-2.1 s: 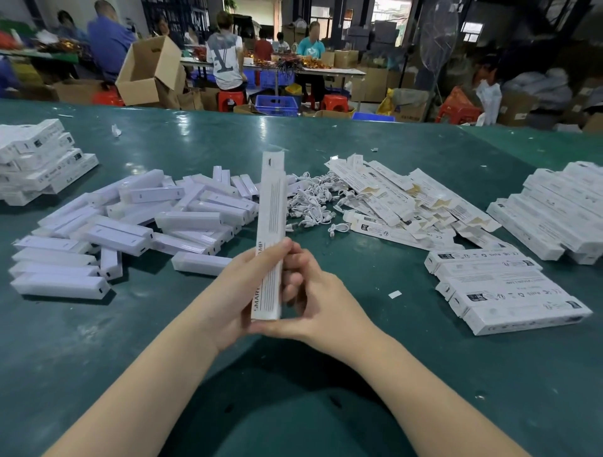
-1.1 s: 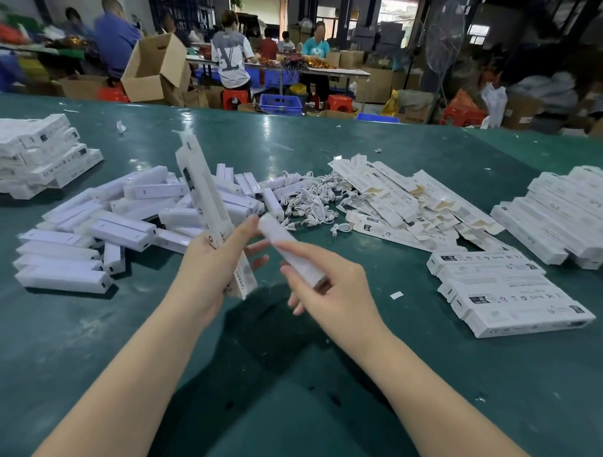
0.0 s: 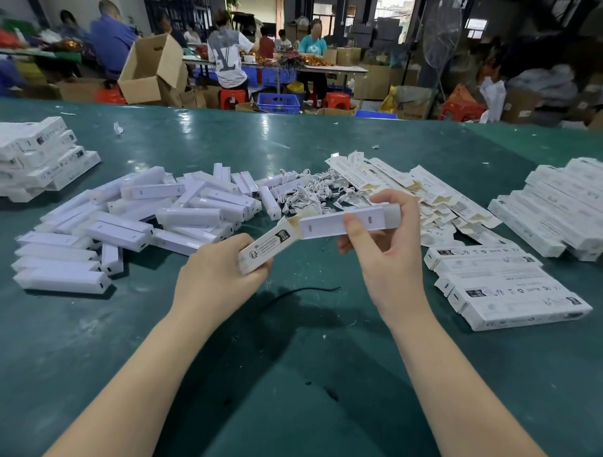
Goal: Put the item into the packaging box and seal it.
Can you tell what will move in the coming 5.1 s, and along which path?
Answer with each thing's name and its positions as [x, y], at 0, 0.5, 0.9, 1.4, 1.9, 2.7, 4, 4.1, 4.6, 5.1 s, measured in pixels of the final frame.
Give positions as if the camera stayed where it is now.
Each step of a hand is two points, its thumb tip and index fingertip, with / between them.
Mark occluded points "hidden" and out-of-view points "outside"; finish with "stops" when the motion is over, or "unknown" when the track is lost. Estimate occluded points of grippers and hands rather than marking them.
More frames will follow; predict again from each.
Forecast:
white printed packaging box: [264, 249] [270, 257] [272, 256] [265, 233] [257, 227] [269, 245] [275, 253] [274, 250] [270, 245] [266, 242]
white bar lamp: [349, 221] [349, 221] [323, 228] hidden hidden hidden hidden hidden hidden hidden
coiled white cable: [335, 224] [335, 224] [335, 224] [335, 224] [333, 228] [323, 215] hidden hidden hidden hidden
left hand: [265, 255]/[252, 262] [266, 265]/[252, 272] [271, 264]/[259, 269] [268, 246]/[258, 254] [265, 242]/[254, 248] [257, 258]/[246, 263] [263, 267]/[251, 271] [262, 265]/[248, 270] [263, 257]/[252, 262] [261, 253]/[248, 261]
right hand: [347, 216]/[371, 199] [343, 216]/[381, 188] [324, 225]/[338, 208] [347, 217]/[338, 207] [320, 229]/[331, 224] [320, 220]/[325, 201] [311, 235]/[301, 220] [322, 245]/[298, 211] [312, 235]/[298, 216] [294, 246]/[284, 209]

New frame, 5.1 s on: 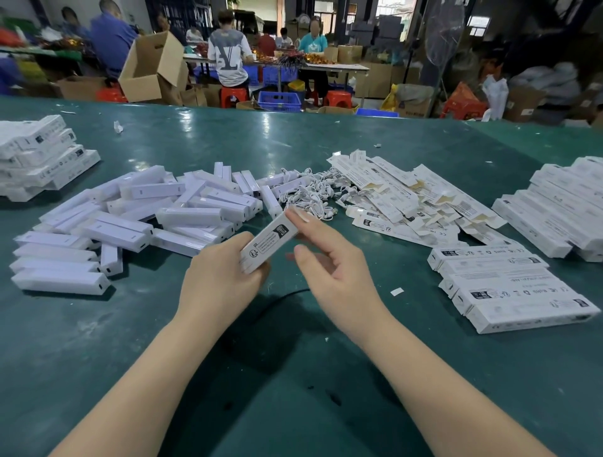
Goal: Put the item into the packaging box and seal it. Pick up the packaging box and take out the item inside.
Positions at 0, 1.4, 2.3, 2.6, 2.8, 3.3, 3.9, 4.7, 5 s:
white printed packaging box: [267, 243] [278, 244] [330, 237] [408, 227] [569, 292] [584, 341] [561, 317] stops
left hand: [261, 254]/[249, 263] [273, 258]/[262, 259] [313, 267]/[270, 209] [305, 262]/[288, 205] [305, 264]/[301, 214] [312, 272]/[314, 228] [296, 274]/[309, 273] [289, 276]/[304, 280] [294, 278]/[309, 285]
right hand: [296, 248]/[286, 210] [295, 238]/[291, 207] [331, 256]/[308, 229] [415, 252]/[380, 218] [550, 311]/[502, 280] [488, 339]/[512, 329] [415, 253]/[422, 239] [365, 217]/[378, 189] [388, 199]/[381, 180]

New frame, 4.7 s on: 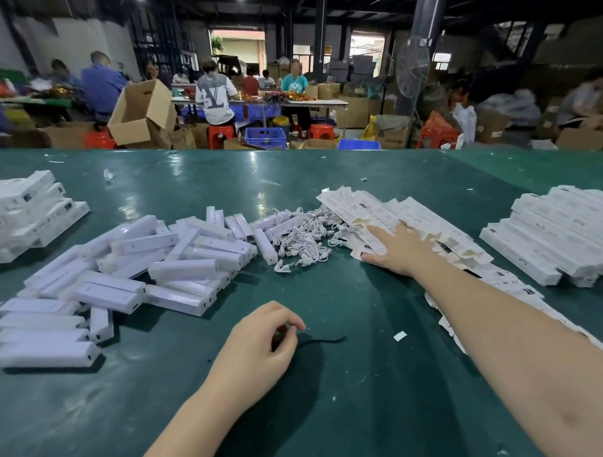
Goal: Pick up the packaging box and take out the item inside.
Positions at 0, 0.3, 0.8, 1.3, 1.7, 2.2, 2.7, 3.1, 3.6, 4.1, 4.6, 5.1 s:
white printed packaging box: hidden [374, 221] [412, 220] [333, 216] [249, 306] [249, 313] [244, 306] [235, 303] [231, 301] [232, 300] [222, 299] [224, 301]
left hand: [291, 330]/[307, 334] [296, 332]/[312, 338] [292, 329]/[310, 334] [293, 311]/[303, 300] [254, 274]/[259, 273] [240, 271]/[254, 288] [227, 268]/[240, 278] [221, 268]/[233, 278] [223, 265]/[230, 276] [223, 267]/[233, 278] [219, 272]/[228, 282] [214, 270]/[225, 277]
right hand: [361, 256]/[370, 226] [381, 236]/[372, 218] [411, 228]/[430, 202] [348, 256]/[343, 244] [283, 336]/[273, 312] [299, 314]/[258, 304] [286, 327]/[295, 323] [285, 316]/[286, 328] [291, 313]/[295, 310] [292, 308]/[286, 300] [299, 304]/[291, 315] [291, 303]/[276, 280]

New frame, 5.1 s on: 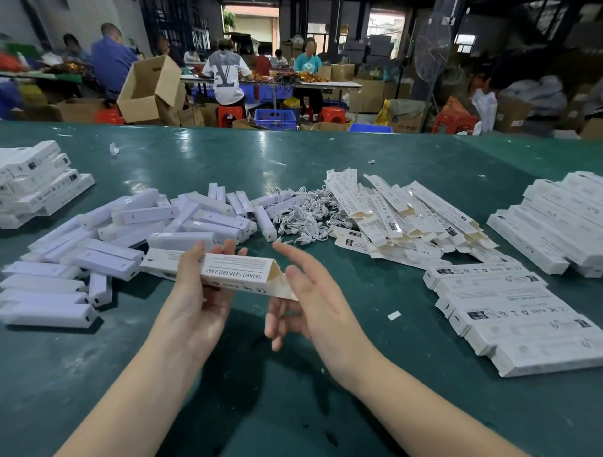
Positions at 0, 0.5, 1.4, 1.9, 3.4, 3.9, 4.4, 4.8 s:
white printed packaging box: [217, 270] [222, 270] [222, 272] [219, 271] [195, 272] [252, 296] [270, 264] [257, 269]
white bar lamp: [161, 270] [161, 270] [161, 270] [161, 270] [155, 265] [303, 267] [365, 227] [336, 243]
left hand: [208, 240]/[219, 247] [213, 239]/[221, 244] [218, 237]/[223, 249] [217, 237]/[224, 250] [192, 287]/[176, 285] [288, 295]/[293, 277] [277, 280]/[259, 255] [273, 279]/[256, 266]
right hand: [281, 272]/[267, 250] [274, 282]/[278, 288] [284, 287]/[284, 285] [278, 288]/[278, 283] [296, 281]/[285, 280] [307, 249]/[308, 242] [375, 214]/[383, 212] [348, 228]/[354, 226]

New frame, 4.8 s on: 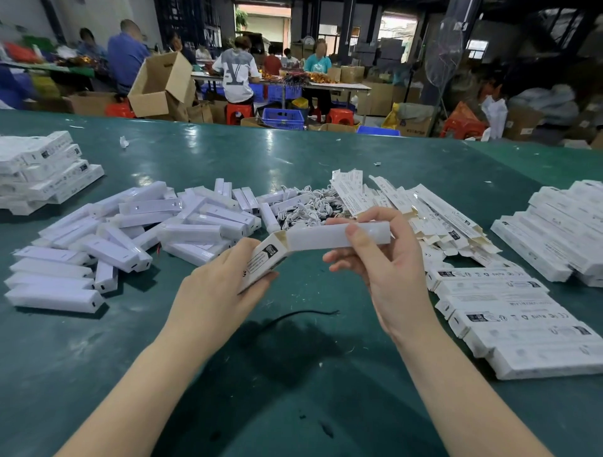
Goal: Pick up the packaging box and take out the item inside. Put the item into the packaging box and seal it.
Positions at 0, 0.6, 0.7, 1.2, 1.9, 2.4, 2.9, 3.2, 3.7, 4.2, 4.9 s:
white printed packaging box: [261, 262] [276, 280] [273, 276] [277, 268] [273, 271] [278, 275] [296, 268] [313, 254] [467, 239] [464, 276] [484, 270]
white bar lamp: [339, 236] [326, 252] [319, 250] hidden hidden hidden hidden hidden hidden hidden hidden
left hand: [276, 272]/[260, 259] [289, 292]/[282, 270] [287, 287]/[280, 267] [288, 286]/[280, 265] [285, 288]/[277, 270] [291, 286]/[284, 265] [297, 285]/[289, 250] [287, 278]/[287, 251] [299, 289]/[305, 256] [293, 294]/[306, 286] [283, 292]/[291, 297]
right hand: [352, 224]/[357, 223] [322, 242]/[325, 211] [319, 245]/[332, 209] [317, 267]/[302, 239] [292, 267]/[289, 223] [302, 254]/[297, 241] [312, 249]/[306, 217] [337, 233]/[355, 197] [487, 219]/[519, 189] [420, 299]/[425, 268] [352, 248]/[349, 222]

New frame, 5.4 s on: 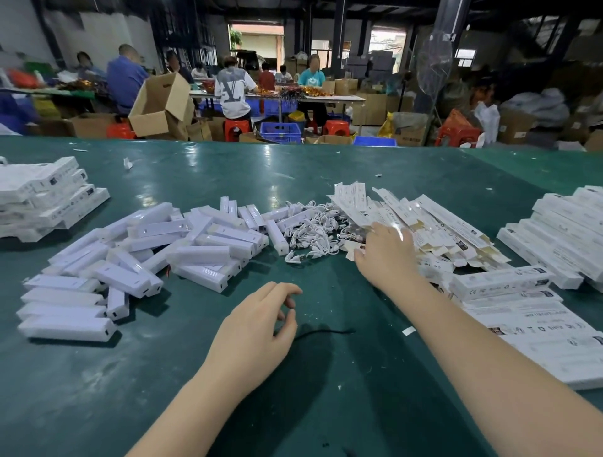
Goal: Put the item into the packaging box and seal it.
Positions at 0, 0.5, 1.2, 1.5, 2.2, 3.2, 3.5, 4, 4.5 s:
white printed packaging box: [370, 217] [294, 223] [235, 286] [230, 283] [224, 282] [235, 286] [240, 289] [259, 297] [244, 285]
left hand: [291, 312]/[305, 295] [298, 283]/[277, 259] [250, 255]/[259, 262] [263, 259]/[267, 251] [237, 249]/[256, 264] [241, 248]/[265, 269] [244, 251]/[271, 273] [297, 285]/[295, 293] [244, 301]/[228, 283]
right hand: [359, 244]/[368, 237] [361, 239]/[350, 229] [292, 304]/[287, 285] [298, 288]/[284, 309] [282, 314]/[289, 316] [282, 313]/[285, 283] [280, 320]/[284, 281] [282, 353]/[284, 264] [303, 289]/[299, 263]

